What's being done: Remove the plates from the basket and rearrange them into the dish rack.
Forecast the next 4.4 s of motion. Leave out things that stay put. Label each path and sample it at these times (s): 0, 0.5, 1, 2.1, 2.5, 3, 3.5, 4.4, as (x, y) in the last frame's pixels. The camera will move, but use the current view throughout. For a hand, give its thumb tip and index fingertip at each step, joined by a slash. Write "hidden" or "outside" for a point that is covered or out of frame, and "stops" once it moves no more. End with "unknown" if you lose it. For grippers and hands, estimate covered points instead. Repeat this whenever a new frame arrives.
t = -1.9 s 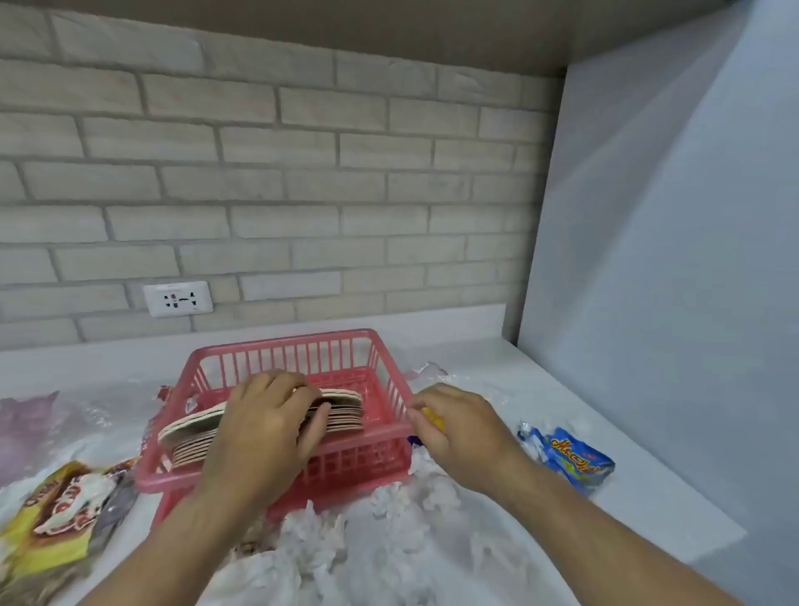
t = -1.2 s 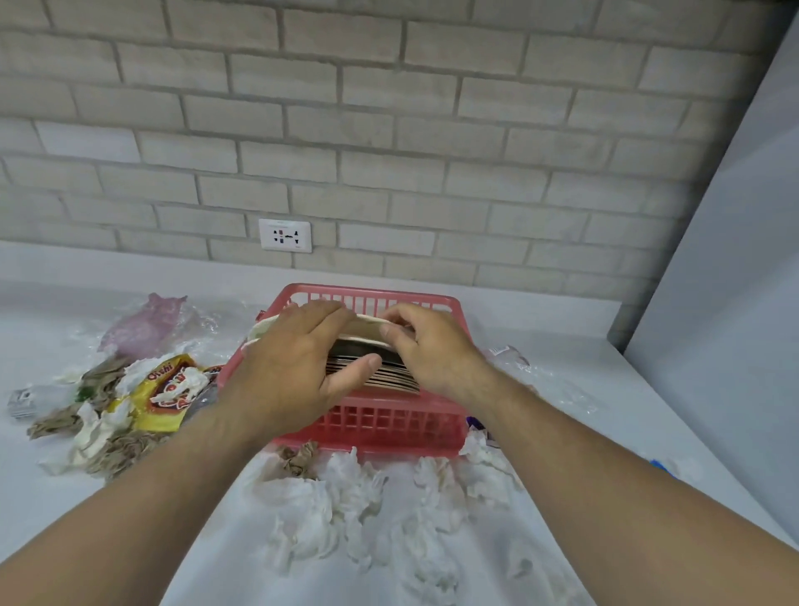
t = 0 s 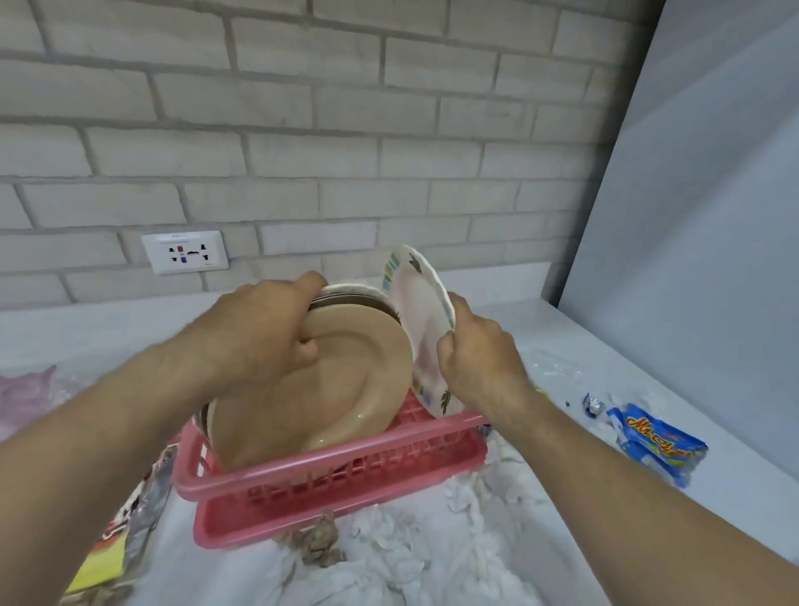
white leaf-patterned plate: (422, 327) (441, 328) (433, 330) (429, 330) (424, 330) (456, 330) stops
white leaf-patterned plate: (356, 290) (354, 288) (331, 369) (264, 374) (264, 367) (296, 367) (314, 326) (398, 334)
steel plate: hidden hidden hidden (243, 400) (245, 399) (264, 380) (268, 372) (271, 367)
tan plate: (318, 385) (323, 379) (269, 385) (209, 414) (204, 406) (222, 406) (228, 410) (231, 404)
left hand: (313, 341)/(319, 301) (313, 329)/(315, 309) (257, 304)/(294, 309) (225, 297)/(243, 267) (201, 306)/(237, 257) (256, 295)/(280, 249) (254, 303)/(276, 256) (249, 305)/(274, 258)
right hand: (454, 331)/(444, 296) (474, 351)/(466, 305) (473, 351)/(469, 303) (460, 319)/(470, 303) (436, 312)/(457, 313) (273, 329)/(292, 294) (352, 322)/(336, 275) (430, 329)/(422, 288)

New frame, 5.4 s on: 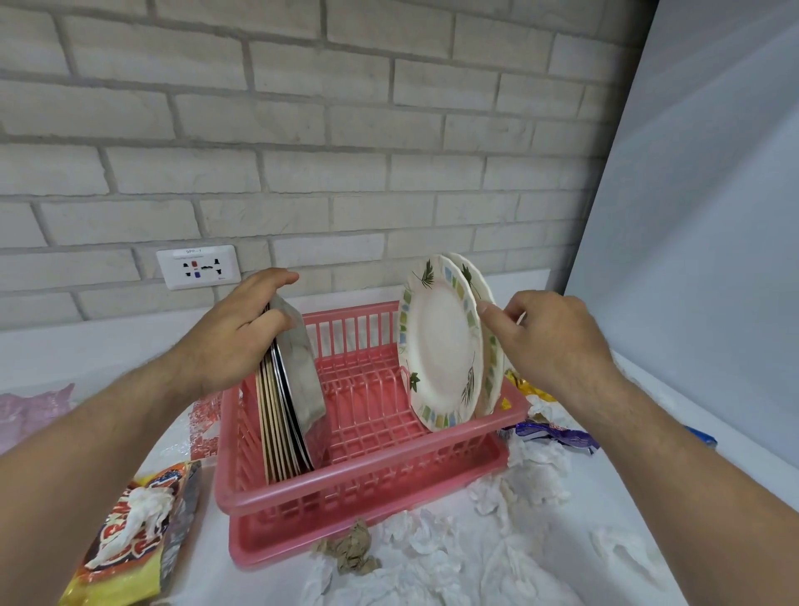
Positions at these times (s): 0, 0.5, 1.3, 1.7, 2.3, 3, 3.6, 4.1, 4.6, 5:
white leaf-patterned plate: (441, 342) (437, 309) stops
steel plate: (303, 375) (306, 380) (307, 333) (403, 294) (417, 352) (426, 312) stops
steel plate: hidden hidden (286, 383) (286, 383) (293, 377) (305, 374) (292, 323) (356, 297) (382, 356) (391, 356)
left hand: (283, 312)/(300, 268) (278, 303)/(274, 280) (267, 305)/(287, 269) (262, 310)/(282, 283) (267, 308)/(287, 283) (270, 305)/(297, 280) (268, 308)/(289, 273) stops
right hand: (485, 296)/(505, 333) (329, 348)/(330, 331) (310, 365)/(313, 327) (435, 250)/(433, 240) (451, 325)/(428, 272) (313, 314)/(324, 304) (308, 356)/(311, 319) (386, 258)/(388, 228) (413, 335)/(404, 294) (437, 326)/(409, 263)

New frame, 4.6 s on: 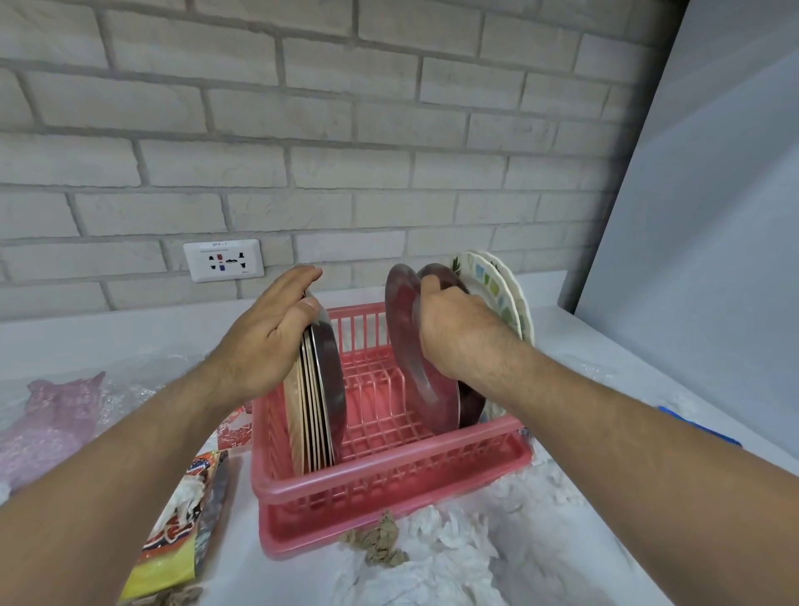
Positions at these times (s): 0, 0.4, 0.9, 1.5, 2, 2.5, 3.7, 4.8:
steel plate: (418, 350) (426, 350) (426, 352) (441, 303) stops
steel plate: (328, 381) (330, 379) (332, 375) (334, 375) (336, 372) (329, 351) (413, 354) (409, 283)
tan plate: hidden hidden hidden hidden (317, 379) (304, 386) (325, 377) (331, 388)
tan plate: (296, 406) (296, 404) (296, 401) (294, 395) (289, 399) (277, 402) (294, 395) (294, 401)
left hand: (306, 300)/(320, 263) (306, 301)/(319, 263) (311, 294)/(312, 265) (308, 301)/(317, 272) (294, 304)/(329, 276) (274, 305)/(303, 296) (302, 296)/(318, 283) (307, 298)/(337, 286)
right hand: (444, 331)/(434, 290) (468, 322)/(440, 259) (429, 286)/(441, 290) (318, 290)/(314, 319) (329, 305)/(329, 320) (337, 305)/(332, 296) (458, 315)/(431, 263) (311, 320)/(326, 329)

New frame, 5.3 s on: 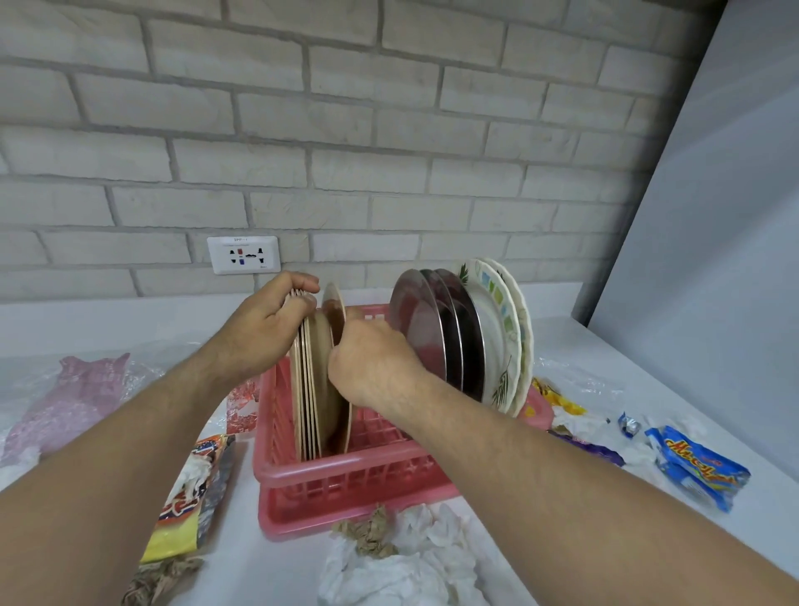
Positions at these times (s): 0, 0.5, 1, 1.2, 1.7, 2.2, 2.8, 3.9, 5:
tan plate: (337, 369) (360, 323) (389, 360) (383, 362) (395, 362) (420, 412) stops
tan plate: (321, 375) (321, 380) (319, 382) (320, 376) (320, 374) (326, 379) (338, 367) (375, 343) (383, 366)
right hand: (341, 341)/(343, 325) (383, 305)/(384, 274) (423, 352)/(402, 279) (419, 352)/(393, 285) (410, 322)/(412, 312) (332, 312)/(342, 333) (356, 352)/(355, 343) (411, 295)/(389, 255) (406, 352)/(408, 272)

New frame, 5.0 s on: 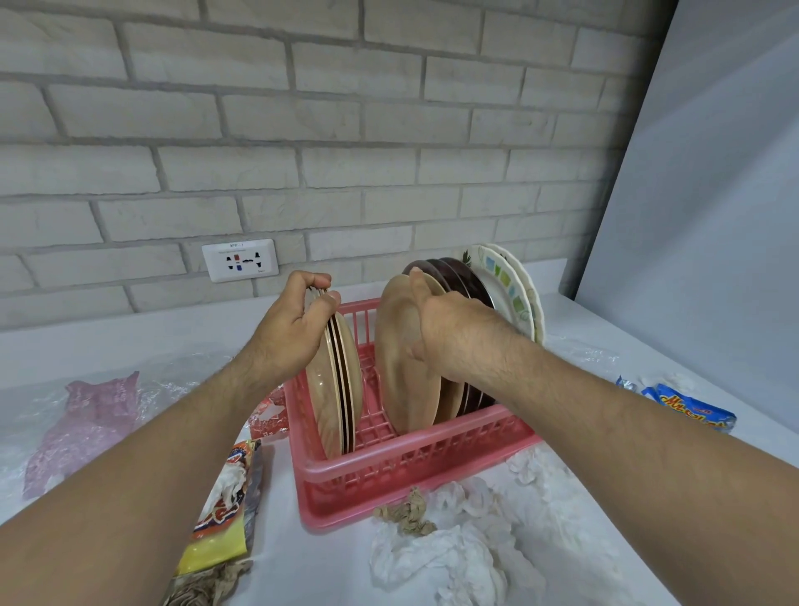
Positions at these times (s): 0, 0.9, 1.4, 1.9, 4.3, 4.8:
tan plate: (408, 356) (400, 308) stops
tan plate: (351, 372) (353, 368) (377, 343) (381, 358) (383, 299) (383, 299)
tan plate: hidden (333, 375) (334, 375) (334, 375) hidden (358, 298)
left hand: (331, 290)/(333, 283) (321, 292)/(335, 274) (321, 292)/(328, 286) (322, 292)/(328, 284) (314, 295)/(320, 283) (304, 293)/(319, 281)
right hand: (428, 341)/(421, 264) (356, 311)/(364, 311) (398, 312)/(394, 287) (408, 335)/(414, 329) unknown

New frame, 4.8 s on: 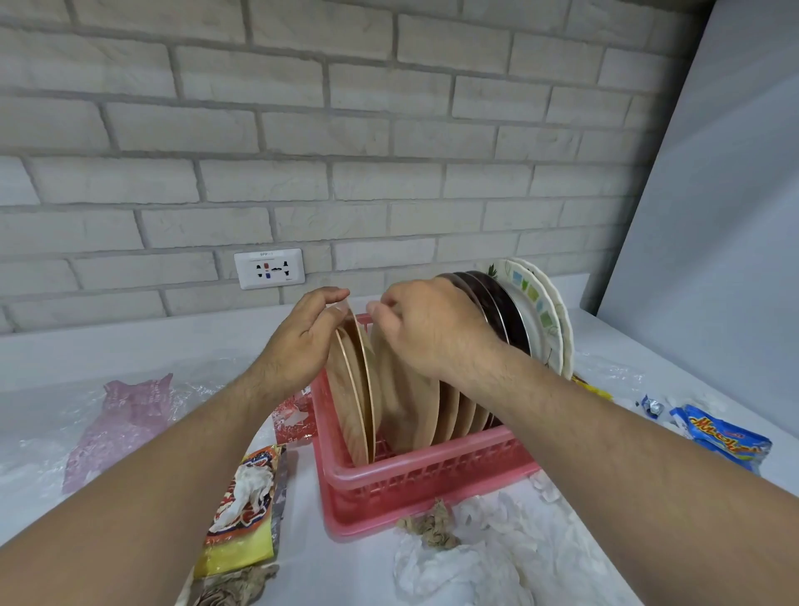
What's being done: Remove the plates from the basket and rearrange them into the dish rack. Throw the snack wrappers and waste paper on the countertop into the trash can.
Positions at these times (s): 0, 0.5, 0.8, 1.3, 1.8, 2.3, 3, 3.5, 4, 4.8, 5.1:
tan plate: (363, 381) (370, 380) (378, 332) (377, 376) (387, 376) (402, 381) stops
tan plate: (347, 395) (344, 386) (343, 385) (319, 329) (336, 338) (366, 360) (368, 384) (370, 389) (375, 381) stops
left hand: (338, 303)/(351, 291) (321, 321)/(346, 292) (321, 321)/(327, 316) (288, 270)/(295, 262) (311, 274)/(321, 269) (357, 283)/(360, 278) (371, 310)/(392, 286) (384, 303)/(395, 282) (414, 264)/(424, 274) (738, 393)/(695, 379) (716, 413)/(687, 394)
right hand: (371, 295)/(389, 316) (374, 342)/(376, 337) (397, 299)/(398, 290) (400, 370)/(389, 336) (418, 349)/(406, 328) (362, 342)/(362, 321) (380, 374)/(385, 355) (381, 372)/(390, 336) (436, 351)/(431, 355) (779, 434)/(741, 415) (781, 441)/(750, 424)

